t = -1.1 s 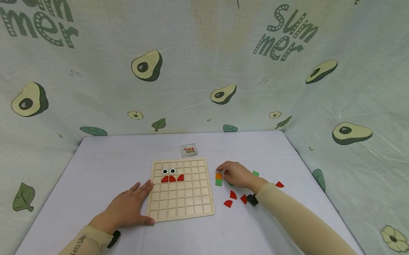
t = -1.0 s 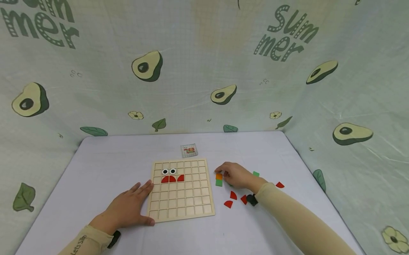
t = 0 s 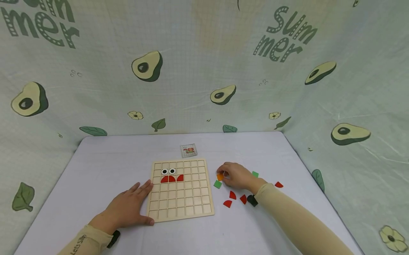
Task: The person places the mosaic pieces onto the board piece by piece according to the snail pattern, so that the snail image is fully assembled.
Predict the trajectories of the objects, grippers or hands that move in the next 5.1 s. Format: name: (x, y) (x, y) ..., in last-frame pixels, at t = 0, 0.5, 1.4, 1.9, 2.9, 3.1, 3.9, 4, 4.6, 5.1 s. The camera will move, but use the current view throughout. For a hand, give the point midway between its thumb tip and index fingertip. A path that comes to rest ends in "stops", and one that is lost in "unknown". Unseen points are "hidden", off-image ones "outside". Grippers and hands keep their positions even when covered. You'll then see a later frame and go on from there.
orange square mosaic tile: (220, 177) (220, 175) (193, 175) (188, 177) stops
right hand: (221, 179) (221, 178) (193, 178) (187, 180) (193, 176) (204, 173) (241, 182) (241, 183) stops

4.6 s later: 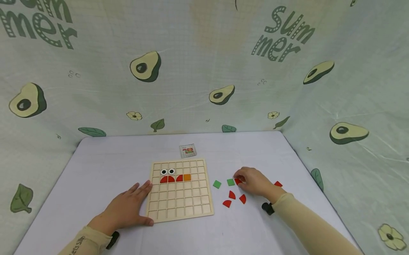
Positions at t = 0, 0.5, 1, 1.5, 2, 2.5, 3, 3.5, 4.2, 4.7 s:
red quarter-circle mosaic tile: (238, 181) (237, 181) (237, 181) (236, 180) (225, 173) (197, 175) (195, 176) stops
right hand: (238, 184) (238, 184) (237, 185) (237, 183) (224, 177) (196, 178) (192, 179) (198, 177) (218, 177) (219, 183)

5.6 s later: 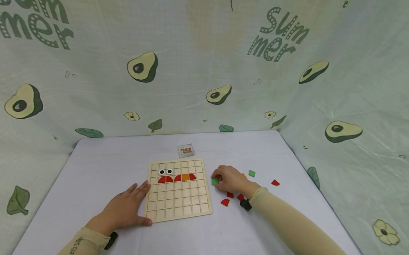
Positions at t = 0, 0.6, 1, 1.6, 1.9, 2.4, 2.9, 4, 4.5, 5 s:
green square mosaic tile: (215, 182) (204, 178) (180, 181) (170, 186) stops
red quarter-circle mosaic tile: (230, 195) (230, 195) (230, 195) (230, 195) (230, 195) (230, 195) (230, 195) (226, 190) stops
right hand: (215, 185) (203, 180) (179, 184) (169, 190) (168, 188) (170, 188) (200, 178) (227, 194) stops

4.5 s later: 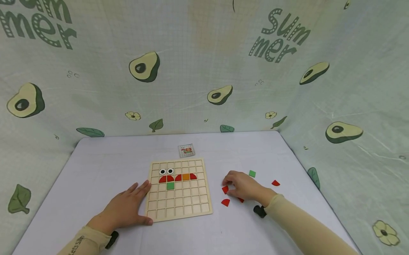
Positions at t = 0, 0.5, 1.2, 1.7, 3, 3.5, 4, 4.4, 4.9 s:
red quarter-circle mosaic tile: (225, 190) (223, 191) (221, 191) (221, 190) (212, 185) (178, 192) (172, 193) stops
right hand: (226, 193) (224, 193) (223, 193) (222, 194) (211, 189) (177, 196) (170, 198) stops

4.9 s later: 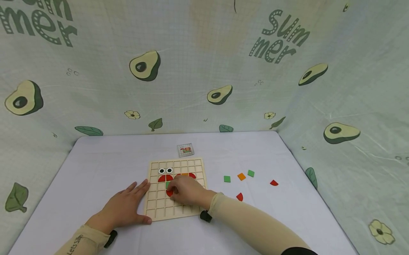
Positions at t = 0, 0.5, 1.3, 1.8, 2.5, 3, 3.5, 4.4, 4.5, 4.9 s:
red quarter-circle mosaic tile: (225, 201) (225, 201) (225, 201) (225, 201) (225, 201) (225, 201) (225, 201) (222, 198) (220, 196) (217, 195)
right hand: (168, 198) (168, 197) (169, 196) (199, 185) (225, 183) (228, 181) (230, 179) (223, 201) (222, 198) (216, 197)

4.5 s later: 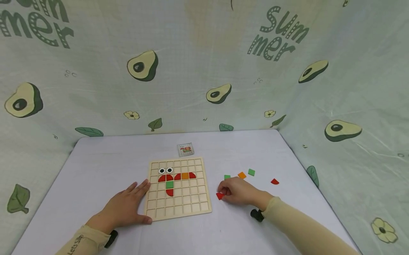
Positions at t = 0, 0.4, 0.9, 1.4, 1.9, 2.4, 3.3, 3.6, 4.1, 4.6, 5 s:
red quarter-circle mosaic tile: (220, 196) (217, 194) (217, 192) (218, 191) (216, 190) (216, 189) (214, 188) (210, 184) (186, 181) (178, 184) (178, 184)
right hand: (222, 198) (216, 197) (217, 196) (217, 193) (215, 193) (215, 193) (214, 191) (209, 187) (186, 184) (177, 186) (177, 186)

